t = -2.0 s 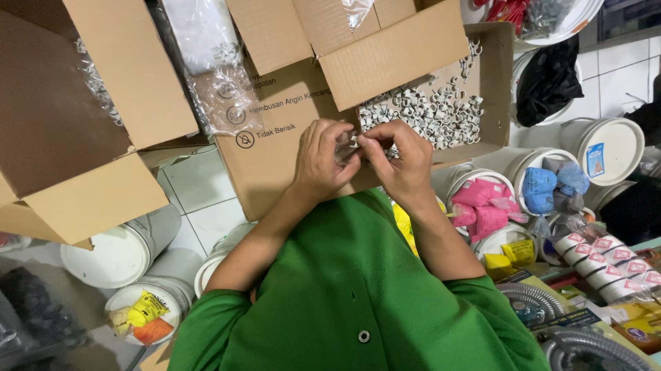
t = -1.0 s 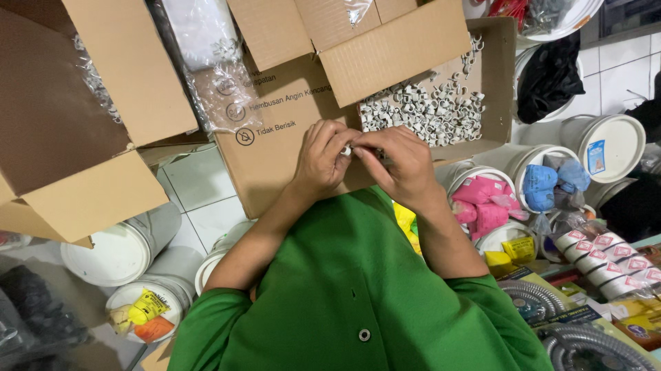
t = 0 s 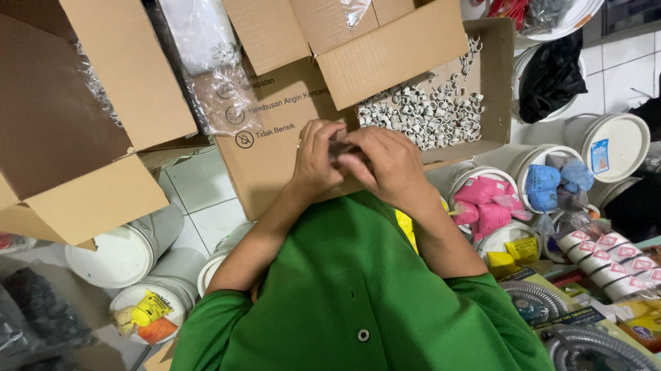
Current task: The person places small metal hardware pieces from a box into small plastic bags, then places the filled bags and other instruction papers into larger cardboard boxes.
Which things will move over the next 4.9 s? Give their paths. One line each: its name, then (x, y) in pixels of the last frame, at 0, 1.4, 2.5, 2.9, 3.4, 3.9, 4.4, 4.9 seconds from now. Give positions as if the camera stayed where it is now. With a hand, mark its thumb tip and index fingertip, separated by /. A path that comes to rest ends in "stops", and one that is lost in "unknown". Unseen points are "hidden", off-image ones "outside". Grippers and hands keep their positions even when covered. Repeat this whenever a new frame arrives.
small white cable clip: hidden (411, 98) (348, 134) (329, 138) hidden hidden hidden hidden
small white cable clip: hidden hidden hidden hidden hidden (382, 116) (394, 115) (401, 107)
left hand: (352, 152)/(339, 124) (354, 151)/(332, 113) stops
right hand: (343, 159)/(349, 139) (412, 103)/(418, 94) (349, 139)/(353, 124) (352, 136)/(352, 120) (385, 125)/(382, 107) (384, 123)/(388, 109) (395, 119)/(401, 107) (402, 117)/(407, 98)

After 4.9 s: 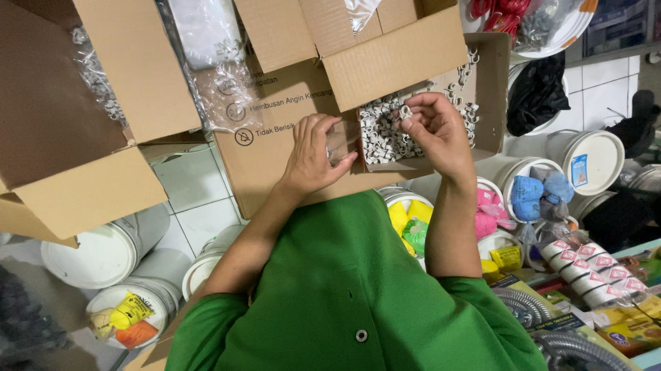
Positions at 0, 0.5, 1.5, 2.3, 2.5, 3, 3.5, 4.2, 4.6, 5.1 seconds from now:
small white cable clip: hidden hidden hidden hidden hidden (386, 117) (365, 126) hidden hidden hidden
right hand: (406, 122)/(411, 104) (402, 126)/(408, 113) (404, 112)/(403, 101) (402, 114)/(402, 106) (402, 119)/(398, 107) (389, 123)/(389, 111) (370, 131)/(370, 117) (356, 136)/(350, 121) (382, 133)/(379, 113) (369, 137)/(368, 117)

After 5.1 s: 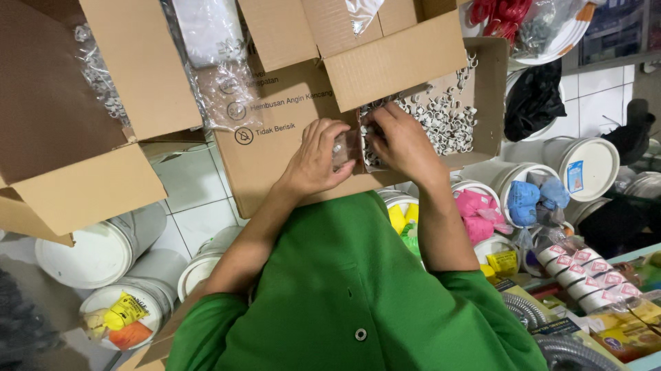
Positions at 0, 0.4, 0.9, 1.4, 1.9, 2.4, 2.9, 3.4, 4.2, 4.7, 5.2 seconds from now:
right hand: (371, 138)/(370, 119) (376, 137)/(373, 120) (374, 137)/(378, 127) (360, 141)/(364, 133) (377, 123)/(380, 116) (365, 133)/(372, 118) (376, 128)/(376, 117) (371, 130)/(375, 118) (384, 137)/(381, 128) (390, 132)/(390, 124) (394, 132)/(395, 121)

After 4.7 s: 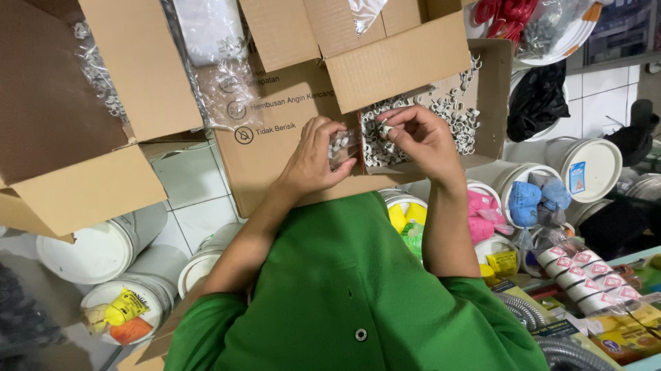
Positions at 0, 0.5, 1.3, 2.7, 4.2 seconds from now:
small white cable clip: (385, 131) (390, 130) (345, 140) hidden hidden
small white cable clip: hidden hidden hidden (374, 129) (333, 138)
right hand: (392, 132)/(391, 124) (395, 132)/(397, 122) (348, 146)/(355, 130) (381, 132)/(383, 123) (345, 148)/(341, 140)

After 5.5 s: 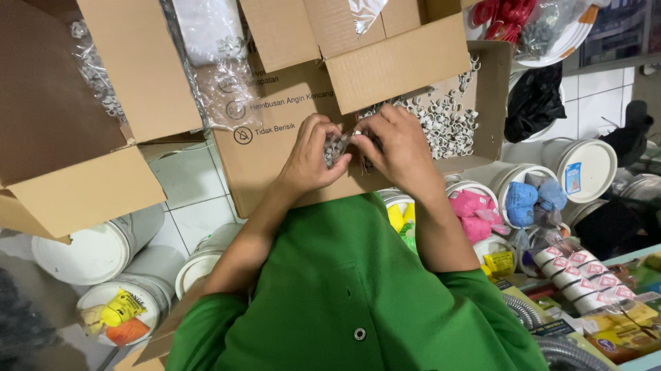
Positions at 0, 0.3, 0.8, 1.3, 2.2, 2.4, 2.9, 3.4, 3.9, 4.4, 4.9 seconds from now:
small clear plastic bag: (336, 147) (336, 146) (337, 146) (342, 146) (339, 150) (349, 160) (358, 178) (324, 187) (280, 194) (218, 166) (288, 138)
left hand: (347, 157)/(335, 129) (333, 152)/(337, 129) (332, 139)/(331, 134) (327, 146)/(327, 143) (321, 145)/(323, 145) (324, 156)/(325, 154) (331, 173)/(334, 170) (301, 181)/(310, 180) (253, 191)/(258, 191) (192, 174)/(191, 161) (290, 165)/(278, 125)
right hand: (355, 140)/(362, 131) (347, 140)/(352, 131) (355, 133)/(359, 125) (359, 136)/(360, 127) (358, 150)/(361, 125) (343, 176)/(351, 142) (355, 180)/(370, 153) (345, 178)/(337, 177) (302, 176)/(299, 179) (248, 166)/(236, 147) (318, 143)/(314, 130)

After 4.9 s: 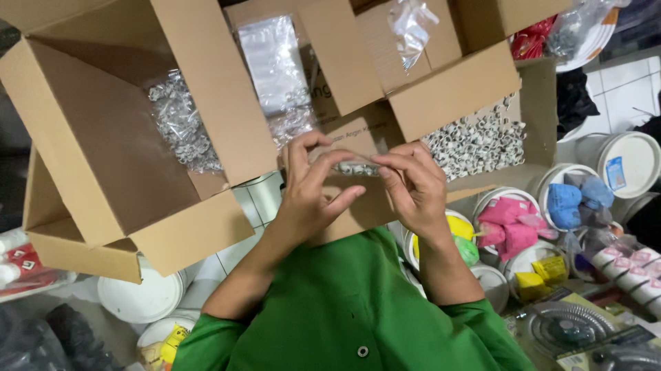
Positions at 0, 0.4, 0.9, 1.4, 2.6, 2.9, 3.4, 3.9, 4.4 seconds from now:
small clear plastic bag: (356, 166) (412, 144) (441, 68) outside (355, 21) stops
left hand: (358, 190)/(348, 156) (404, 155)/(393, 133) (445, 80)/(427, 48) (413, 37)/outside (329, 167)/(316, 144) (288, 164)/(273, 140) (293, 151)/(290, 136) (305, 162)/(304, 147) (302, 162)/(289, 135)
right hand: (382, 167)/(379, 156) (423, 157)/(431, 126) (448, 85)/(454, 63) (440, 15)/outside (387, 180)/(376, 164) (324, 193)/(312, 164) (320, 185)/(307, 163) (314, 147)/(298, 125) (317, 149)/(303, 122)

